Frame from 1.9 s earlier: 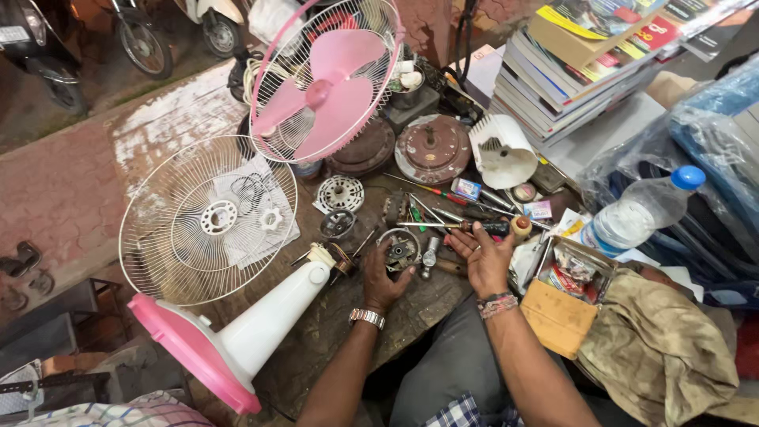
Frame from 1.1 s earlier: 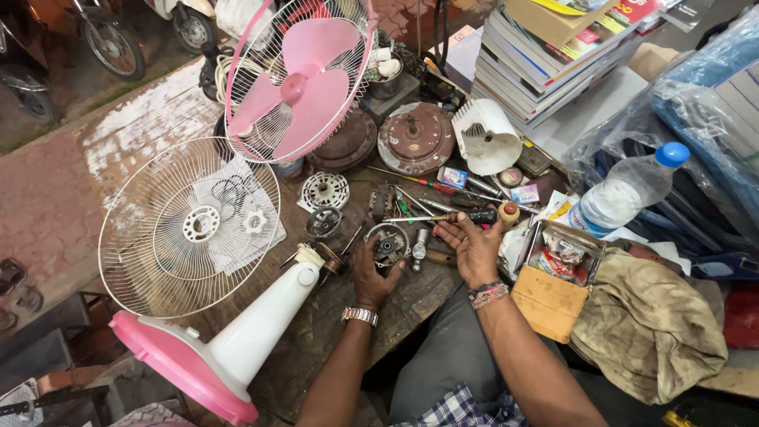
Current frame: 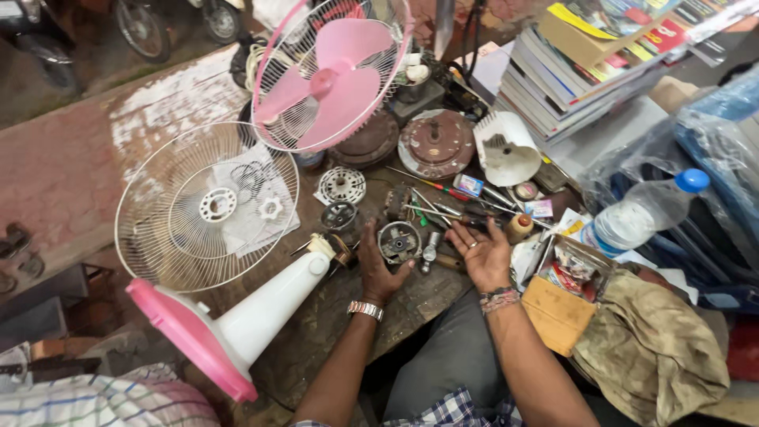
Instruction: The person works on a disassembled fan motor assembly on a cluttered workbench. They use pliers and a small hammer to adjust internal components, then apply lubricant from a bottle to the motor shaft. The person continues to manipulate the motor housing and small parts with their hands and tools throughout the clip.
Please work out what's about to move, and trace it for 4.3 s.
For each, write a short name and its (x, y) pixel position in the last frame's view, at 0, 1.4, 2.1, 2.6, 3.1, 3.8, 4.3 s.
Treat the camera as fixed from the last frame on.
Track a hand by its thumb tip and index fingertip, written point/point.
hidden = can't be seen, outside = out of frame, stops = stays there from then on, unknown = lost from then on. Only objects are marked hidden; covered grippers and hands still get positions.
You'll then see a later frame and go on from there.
black-handled screwdriver: (460, 218) (460, 218) (472, 227) (474, 234) (538, 223) (450, 225) (442, 225)
left hand: (412, 263)/(369, 224) (414, 265)/(372, 224) (415, 268)/(395, 231) (409, 266)/(378, 233) (408, 264)/(374, 228) (412, 264)/(377, 224) (413, 264)/(379, 223)
right hand: (492, 221)/(473, 218) (496, 223)/(477, 222) (468, 237)/(504, 225) (466, 244)/(512, 243) (530, 228)/(593, 237) (440, 236)/(470, 197) (437, 235)/(452, 198)

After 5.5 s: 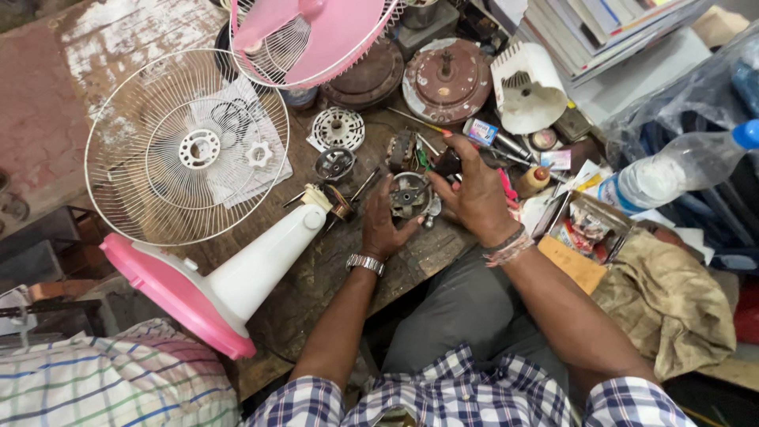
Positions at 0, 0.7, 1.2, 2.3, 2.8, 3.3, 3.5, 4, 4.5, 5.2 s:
black-handled screwdriver: (444, 167) (451, 168) (440, 176) (454, 175) (475, 225) (479, 210) (499, 186) (457, 173) stops
left hand: (420, 218)/(388, 173) (420, 218)/(386, 174) (419, 219)/(385, 175) (418, 222)/(384, 181) (419, 220)/(382, 180) (417, 220)/(378, 182) (416, 220)/(375, 182) (416, 218)/(376, 177) stops
right hand: (425, 177)/(449, 134) (434, 179)/(467, 141) (429, 193)/(450, 153) (434, 188)/(471, 148) (489, 246)/(500, 217) (496, 228)/(505, 207) (508, 216)/(523, 197) (461, 186)/(509, 151) (437, 191)/(443, 150) (442, 187)/(455, 158)

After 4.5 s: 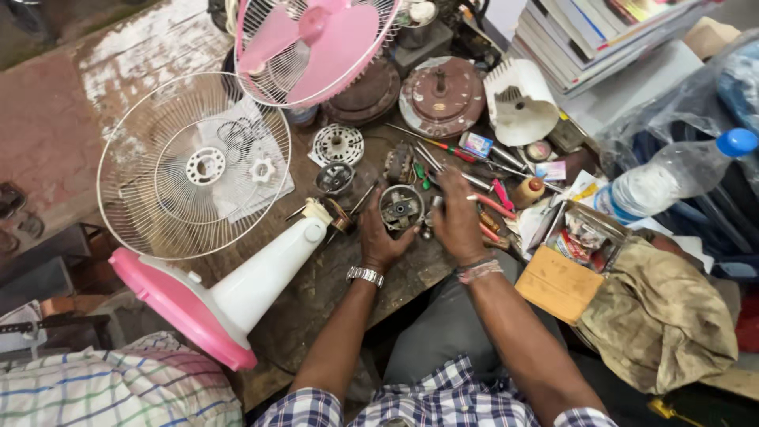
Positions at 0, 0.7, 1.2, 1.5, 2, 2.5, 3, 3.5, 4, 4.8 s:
left hand: (418, 225)/(378, 185) (418, 225)/(377, 185) (415, 226)/(370, 185) (415, 226)/(373, 185) (391, 216)/(353, 181) (395, 219)/(357, 182) (395, 220)/(358, 182) (397, 221)/(362, 184) (394, 222)/(361, 182) (402, 223)/(367, 183)
right hand: (437, 199)/(441, 160) (443, 195)/(455, 167) (515, 174)/(465, 157) (523, 171)/(470, 158) (517, 170)/(466, 160) (515, 172)/(463, 158) (519, 170)/(464, 159) (481, 178)/(432, 178) (512, 166)/(461, 163) (517, 166)/(464, 160)

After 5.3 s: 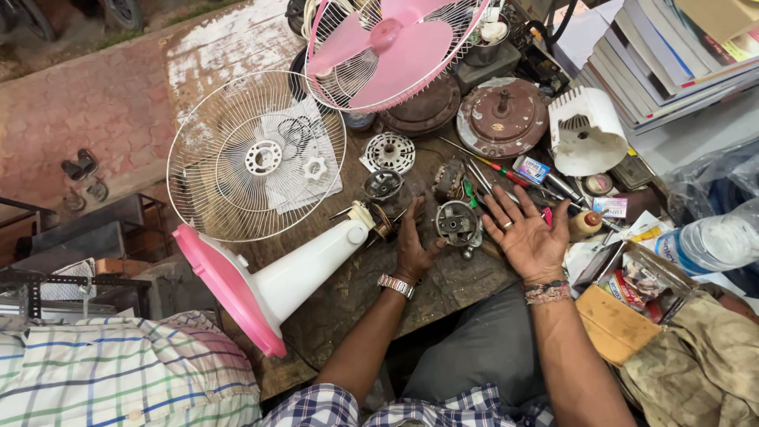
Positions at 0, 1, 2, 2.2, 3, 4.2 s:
round metal motor end housing: (457, 223) (452, 223) (470, 207) (467, 208) (458, 211) (507, 200)
left hand: (447, 241)/(415, 196) (453, 246)/(435, 211) (451, 246)/(421, 202) (451, 244)/(422, 200) (443, 232)/(434, 202) (446, 234)/(424, 199)
right hand: (571, 203)/(515, 188) (466, 232)/(475, 213) (489, 213)/(491, 207) (487, 213)/(488, 206) (477, 227)/(476, 213) (505, 215)/(502, 198)

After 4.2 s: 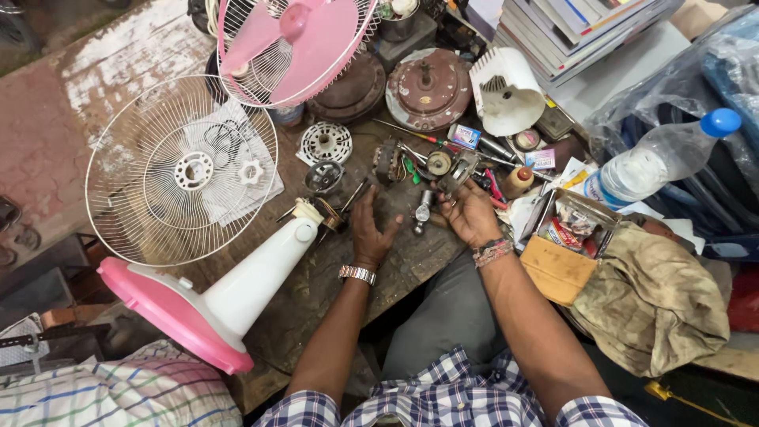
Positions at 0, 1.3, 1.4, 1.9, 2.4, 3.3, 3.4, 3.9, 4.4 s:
round metal motor end housing: (453, 171) (397, 202) (396, 192) stops
left hand: (400, 215)/(373, 185) (392, 219)/(357, 182) (395, 219)/(359, 183) (400, 216)/(363, 183) (405, 218)/(366, 183) (406, 218)/(372, 184) (408, 219)/(372, 184) (414, 225)/(375, 183) (415, 222)/(377, 184)
right hand: (455, 186)/(449, 170) (423, 202)/(425, 178) (429, 192)/(437, 169) (548, 163)/(509, 199) (468, 165)/(449, 172) (451, 173)/(450, 178) stops

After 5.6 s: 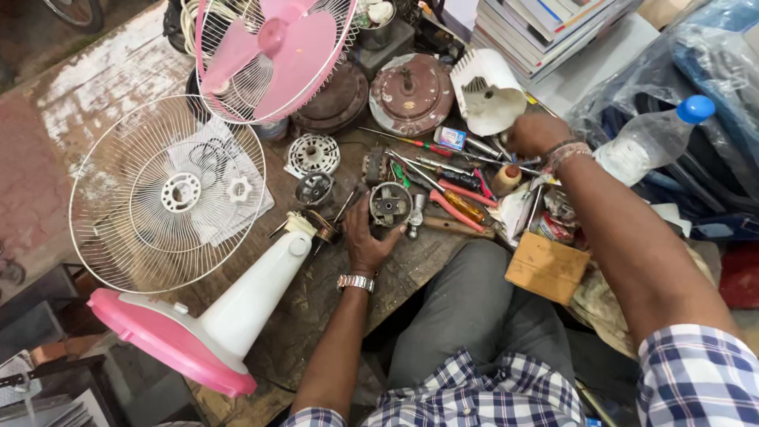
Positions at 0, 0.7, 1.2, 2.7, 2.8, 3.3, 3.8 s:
dark metal punch rod: hidden hidden hidden (434, 208) (427, 208) (422, 196) (425, 190)
right hand: (512, 150)/(516, 143) (502, 164)/(514, 148) (508, 167)/(516, 148) (412, 194)/(407, 198) (401, 207)/(398, 209) (394, 199)/(390, 198) (405, 192)/(406, 197)

